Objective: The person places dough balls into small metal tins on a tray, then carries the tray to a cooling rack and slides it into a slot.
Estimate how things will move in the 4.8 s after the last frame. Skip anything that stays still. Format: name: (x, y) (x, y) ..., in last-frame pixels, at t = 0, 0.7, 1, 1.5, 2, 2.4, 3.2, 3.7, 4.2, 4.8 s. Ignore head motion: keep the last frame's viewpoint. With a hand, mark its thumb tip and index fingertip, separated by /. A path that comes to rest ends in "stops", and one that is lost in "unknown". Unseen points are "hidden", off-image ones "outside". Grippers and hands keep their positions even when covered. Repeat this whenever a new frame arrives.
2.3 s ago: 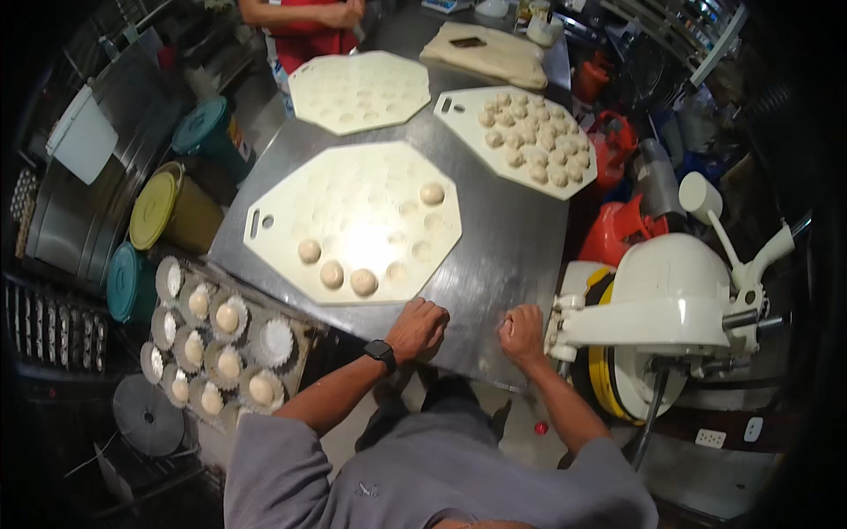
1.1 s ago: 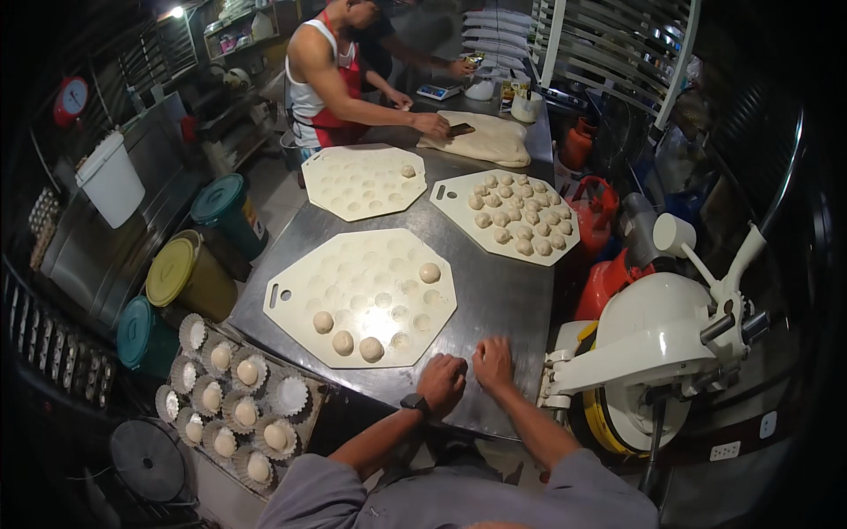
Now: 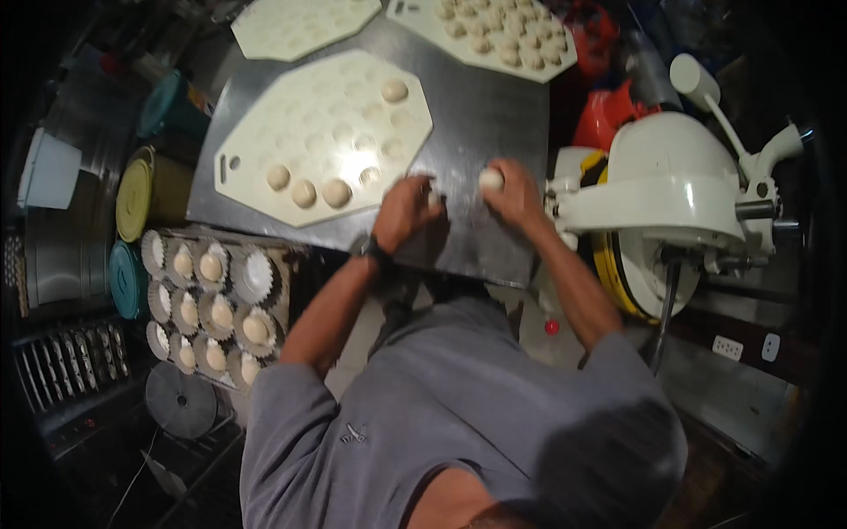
dough ball: (434, 196) (320, 252) (269, 280) (197, 324) (158, 305) (157, 298) stops
dough ball: (491, 180) (496, 185) (507, 186) (263, 271) (254, 281) stops
dough ball: (336, 193) (336, 193) (336, 193) (336, 193) (336, 193) (333, 195) (479, 188) hidden hidden hidden
left hand: (438, 210)/(430, 183) (460, 169)/(449, 161) (451, 220)/(440, 204) (199, 338)/(181, 329) (152, 303)/(141, 295) (290, 199)/(287, 180) (455, 209)/(453, 199) (458, 211)/(454, 202) (452, 208)/(450, 193) (438, 222)/(439, 205)
right hand: (485, 189)/(492, 167) (481, 156)/(481, 148) (505, 190)/(505, 176) (250, 293)/(232, 280) (277, 207)/(268, 194) (323, 208)/(315, 185) (475, 183)/(481, 176) (474, 182)/(477, 180) (469, 176)/(472, 172) (476, 209)/(477, 205)

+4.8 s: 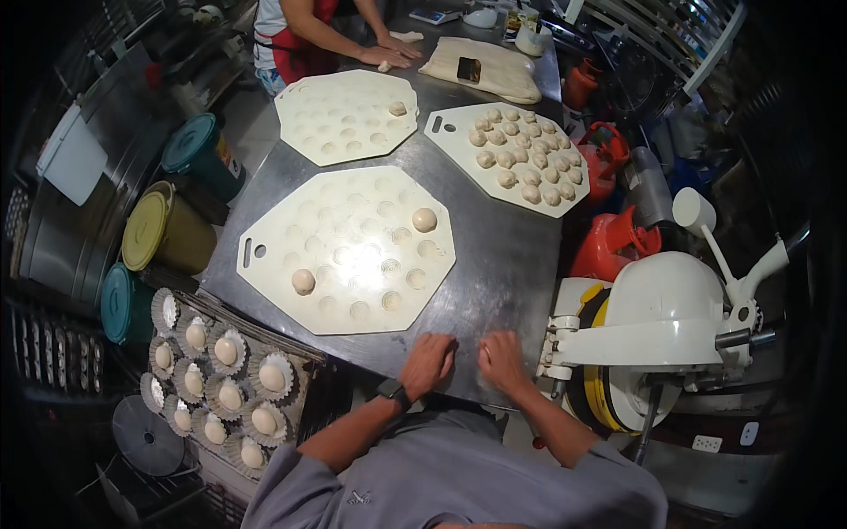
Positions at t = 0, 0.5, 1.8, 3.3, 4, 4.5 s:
dough ball: hidden hidden hidden hidden (455, 357) (143, 405)
dough ball: hidden hidden hidden (487, 338) (494, 319) (158, 327)
left hand: (450, 351)/(452, 336) (453, 348)/(452, 340) (452, 333)/(454, 323) (470, 298)/(467, 280) (445, 376)/(441, 358) (142, 409)/(131, 403)
right hand: (483, 340)/(485, 336) (476, 327)/(478, 323) (488, 310)/(492, 308) (479, 297)/(485, 297) (489, 331)/(490, 318) (157, 337)/(149, 320)

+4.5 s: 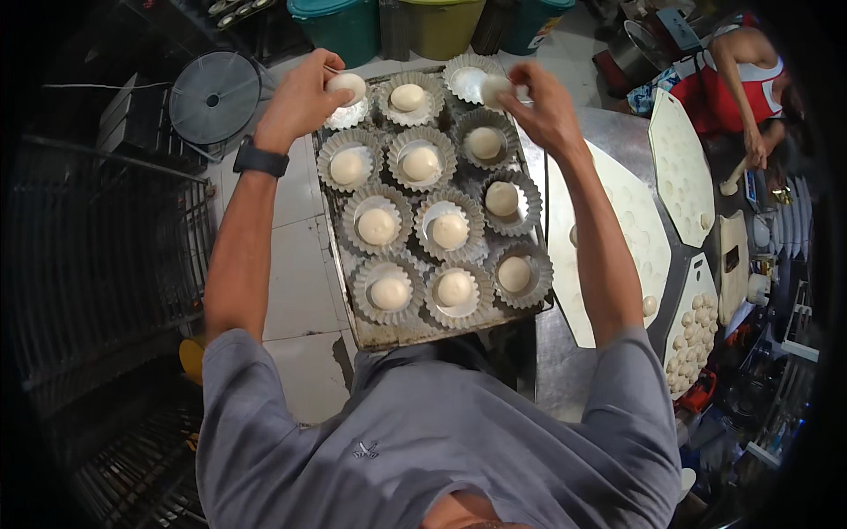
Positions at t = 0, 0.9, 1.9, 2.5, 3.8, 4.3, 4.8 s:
dough ball: (496, 90) (470, 80) stops
left hand: (349, 92)/(340, 69) (344, 124)/(342, 101) (373, 227)/(363, 180) (443, 253)/(437, 227) (450, 252)/(450, 217) (453, 246)/(445, 201) (393, 238)/(375, 205)
right hand: (502, 100)/(514, 81) (574, 236)/(575, 230) (563, 268)/(567, 255) (533, 267)/(536, 256) (556, 365)/(562, 347) (570, 265)/(558, 265) (567, 239)/(547, 247)

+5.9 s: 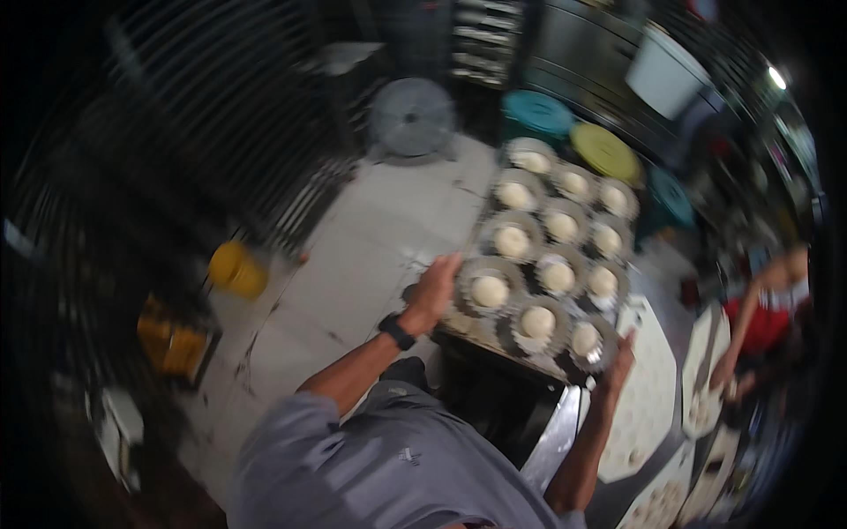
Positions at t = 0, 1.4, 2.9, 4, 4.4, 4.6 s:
metal tray of fluted tins: (549, 262) (326, 157) (436, 86) (444, 82) (440, 74) (447, 68)
dough ball: (572, 183) (354, 118) hidden hidden hidden hidden
dough ball: (586, 341) (354, 206) (454, 104) (467, 89) (460, 78) hidden
dough ball: (529, 161) (323, 112) hidden hidden hidden hidden
dough ball: (615, 201) (388, 116) hidden hidden hidden hidden
left hand: (451, 262)/(456, 269) (267, 185)/(270, 191) (410, 91)/(409, 92) (431, 84)/(430, 87) stops
right hand: (627, 327)/(604, 321) (380, 183)/(379, 201) (468, 100)/(464, 109) (477, 89)/(470, 96) (454, 83)/(453, 86) (460, 85)/(457, 87)

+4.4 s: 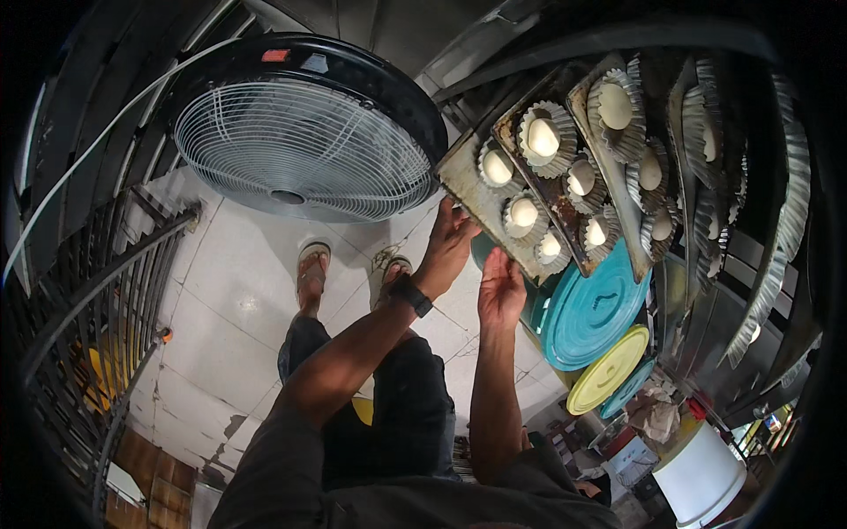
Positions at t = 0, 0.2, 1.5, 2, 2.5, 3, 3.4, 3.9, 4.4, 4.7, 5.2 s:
metal tray of fluted tins: (510, 205) (553, 187) stops
left hand: (474, 220)/(470, 195) (469, 234)/(468, 208) (294, 410)/(298, 370) (298, 502)/(290, 482) outside outside outside outside outside stops
right hand: (516, 265)/(511, 249) (531, 236)/(523, 227) (424, 434)/(416, 437) (311, 521)/(315, 511) outside outside outside outside outside stops

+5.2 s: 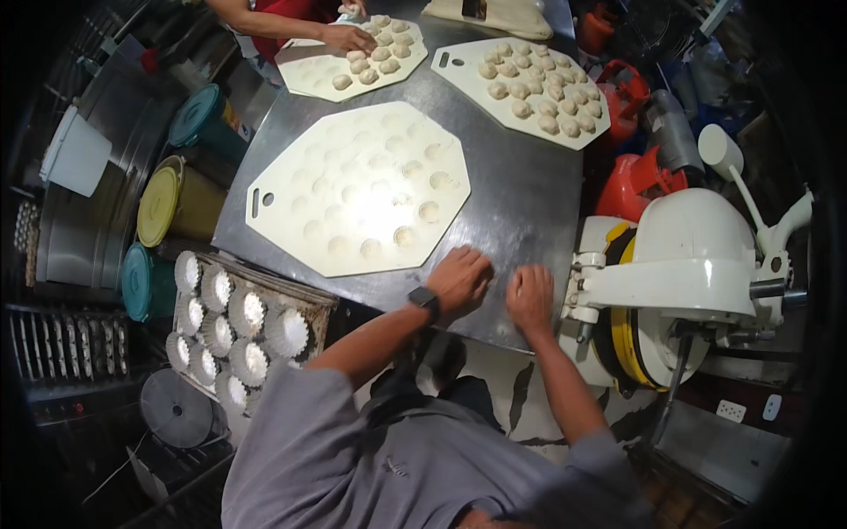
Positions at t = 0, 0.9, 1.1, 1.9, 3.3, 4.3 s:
left hand: (483, 282)/(487, 270) (484, 270)/(486, 260) (494, 278)/(498, 267) (476, 264)/(478, 251) (470, 303)/(462, 282) (328, 285)/(318, 256)
right hand: (517, 281)/(521, 278) (521, 276)/(523, 274) (511, 284)/(514, 279) (504, 259)/(508, 259) (525, 317)/(527, 300) (389, 222)/(388, 207)

